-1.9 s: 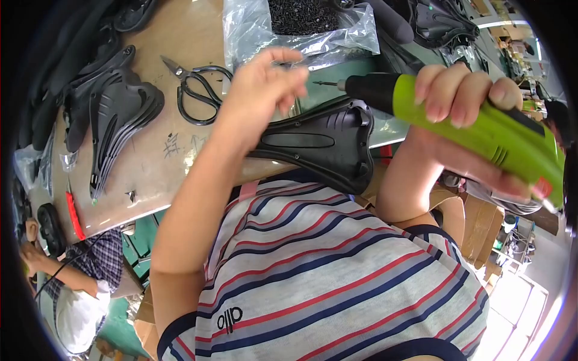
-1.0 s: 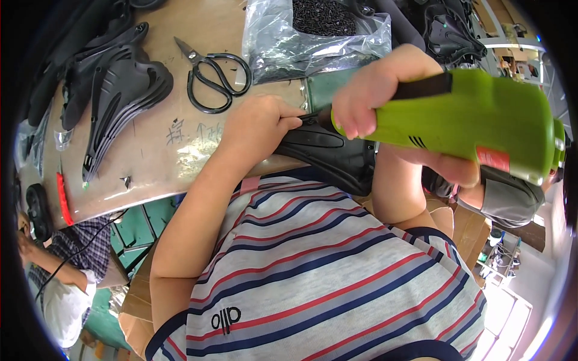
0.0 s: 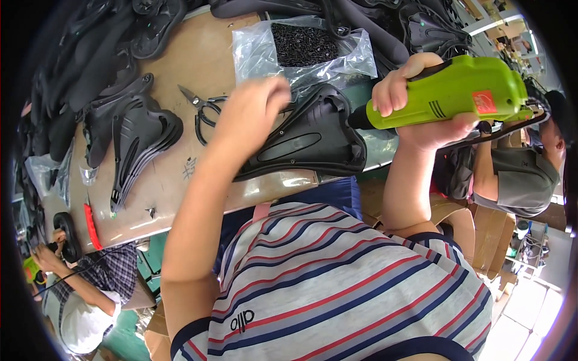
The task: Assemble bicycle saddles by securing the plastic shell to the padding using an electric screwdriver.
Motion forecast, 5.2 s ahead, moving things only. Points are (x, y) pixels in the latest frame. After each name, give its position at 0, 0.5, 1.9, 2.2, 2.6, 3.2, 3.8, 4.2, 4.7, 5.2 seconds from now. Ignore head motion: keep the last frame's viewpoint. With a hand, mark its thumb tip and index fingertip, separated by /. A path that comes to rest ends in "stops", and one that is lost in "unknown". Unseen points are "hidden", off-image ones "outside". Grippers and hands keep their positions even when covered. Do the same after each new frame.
green electric screwdriver: (443, 95) (434, 105) (460, 116) (454, 124) (452, 165) (465, 146) (445, 145) (436, 166) (439, 182) (437, 108)
left hand: (288, 103)/(283, 89) (294, 62)/(287, 60) (319, 139)/(321, 141) (327, 133)/(330, 150) (327, 127)/(332, 145) (329, 179)/(332, 159) (334, 176)/(334, 163) (336, 177)/(337, 164) (336, 178)/(336, 166) (312, 97)/(308, 96)
right hand: (487, 150)/(413, 72) (453, 145)/(374, 82) (518, 136)/(483, 84) (521, 149)/(487, 91) (507, 228)/(502, 159) (519, 203)/(479, 118) (499, 230)/(439, 121) (487, 242)/(421, 136) (450, 240)/(401, 176) (476, 157)/(409, 78)

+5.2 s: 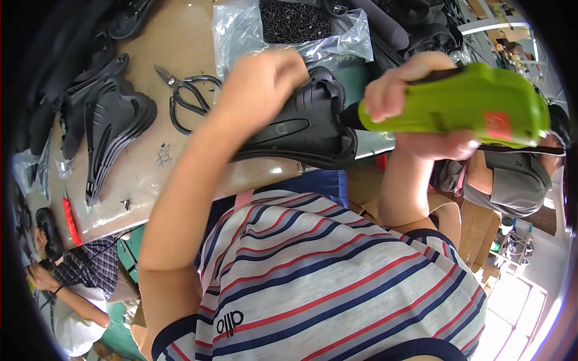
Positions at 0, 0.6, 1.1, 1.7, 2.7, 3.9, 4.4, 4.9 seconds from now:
green electric screwdriver: (447, 106) (440, 94) (472, 128) (461, 179) (461, 60) (485, 76) (476, 101) (488, 114)
left hand: (301, 79)/(296, 77) (282, 23)/(277, 27) (305, 104)/(313, 120) (316, 104)/(322, 114) (308, 93)/(299, 80) (282, 37)/(275, 33) (279, 23)/(274, 27) (338, 117)/(341, 107)
right hand: (484, 167)/(418, 68) (435, 138)/(381, 59) (533, 189)/(524, 109) (493, 268)/(521, 181) (486, 77)/(373, 4) (502, 162)/(432, 41) (497, 157)/(453, 71) (538, 169)/(517, 91)

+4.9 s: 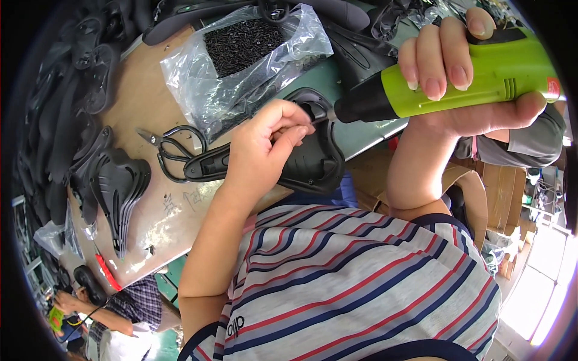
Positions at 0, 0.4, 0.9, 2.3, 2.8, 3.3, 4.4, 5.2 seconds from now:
green electric screwdriver: (456, 79) (450, 79) (462, 77) (428, 50) (429, 55) (412, 43) (422, 139) (409, 51)
left hand: (302, 130)/(302, 119) (313, 143)/(312, 120) (294, 81)/(288, 63) (320, 140)/(316, 140) (321, 136)/(316, 140) unknown
right hand: (542, 132)/(483, 34) (536, 108)/(462, 33) (515, 118)/(444, 22) (440, 78)/(366, 20) (431, 125)/(363, 20) (420, 86)/(347, 26) (412, 188)/(390, 94) (405, 89)/(346, 44)

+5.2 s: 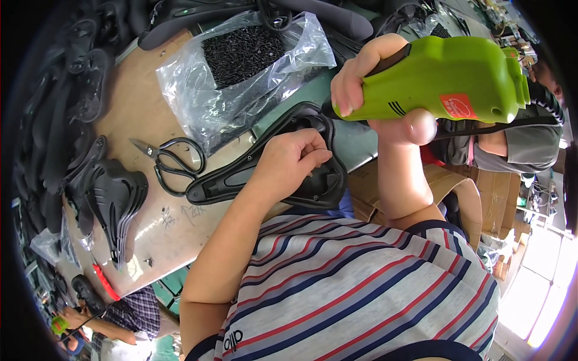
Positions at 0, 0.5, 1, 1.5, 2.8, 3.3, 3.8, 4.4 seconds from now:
green electric screwdriver: (424, 83) (480, 114) (463, 128) (470, 188) (455, 238) (425, 118) (348, 94) (365, 108)
black saddle with fitted shell: (284, 161) (284, 164) (292, 169) (286, 164) (284, 166) (289, 148) outside hidden
left hand: (326, 155)/(319, 158) (321, 143)/(317, 152) (306, 143)/(305, 162) (314, 166)/(308, 138) (317, 175)/(318, 148) (265, 116)/(241, 107) outside/(149, 360) (161, 341)/(167, 341)
right hand: (419, 128)/(358, 67) (534, 187)/(506, 88) (528, 163)/(499, 96) (497, 247)/(485, 164) (471, 282)/(454, 249) (399, 129)/(386, 86) (340, 135)/(319, 88) (355, 157)/(333, 103)

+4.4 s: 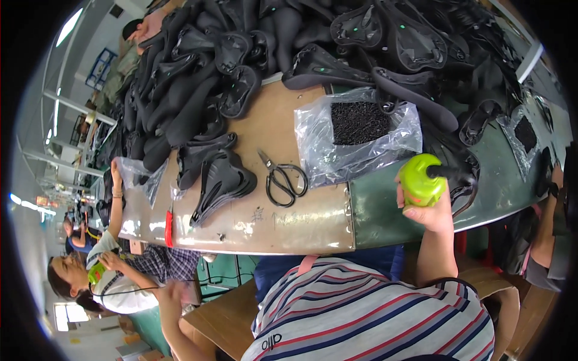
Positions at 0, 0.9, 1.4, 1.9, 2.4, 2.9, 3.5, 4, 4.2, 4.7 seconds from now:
green electric screwdriver: (422, 183) (437, 193) (441, 181) (438, 193) (464, 193) (460, 188) (444, 194) (416, 203) (411, 208) (411, 207)
black saddle padding with green dot: (238, 90) (240, 70) (324, 213) (328, 225) (353, 216) stops
black plastic saddle shell: (221, 180) (221, 180) (221, 180) (221, 180) (221, 180) (220, 177) (276, 187) (357, 212) stops
left hand: (183, 289)/(188, 292) (232, 83)/(226, 66) (356, 250)/(382, 227) (304, 214)/(326, 191) (277, 216)/(262, 183) (207, 208)/(199, 188) (253, 223)/(245, 191) (342, 252)/(360, 224) (353, 251)/(369, 229) (363, 252)/(381, 232)
right hand: (403, 215)/(403, 175) (414, 215)/(418, 176) (422, 201)/(422, 163) (415, 215)/(421, 172) (466, 199)/(452, 171) (458, 192)/(443, 166) (438, 196)/(428, 185) (403, 204)/(404, 206) (397, 210)/(399, 207) (403, 203)/(400, 210)

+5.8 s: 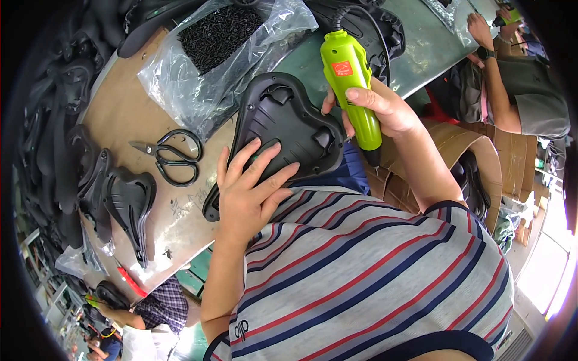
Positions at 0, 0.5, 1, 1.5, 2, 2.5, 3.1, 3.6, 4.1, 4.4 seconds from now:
green electric screwdriver: (352, 92) (354, 97) (370, 73) (376, 82) (457, 78) (422, 86) (288, 33) (339, 22) (413, 29) (391, 49)
black plastic saddle shell: (281, 137) (282, 138) (282, 136) (283, 136) (276, 138) (268, 144) (264, 148) (268, 146) (270, 142) (274, 137)
left hand: (291, 192)/(294, 169) (292, 193)/(296, 171) (287, 183)/(292, 162) (289, 186)/(297, 155) (288, 183)/(298, 156) (301, 179)/(302, 154) (308, 176)/(305, 151) (308, 175)/(304, 150) (302, 177)/(305, 148) (305, 167)/(310, 141)
right hand: (349, 91)/(329, 96) (348, 101)/(333, 109) (360, 74)/(344, 86) (375, 83)/(351, 87) (521, 128)/(440, 38) (428, 167)/(335, 55) (256, 1)/(254, 28) outside/(308, 4) (486, 44)/outside (426, 78)/(330, 26)

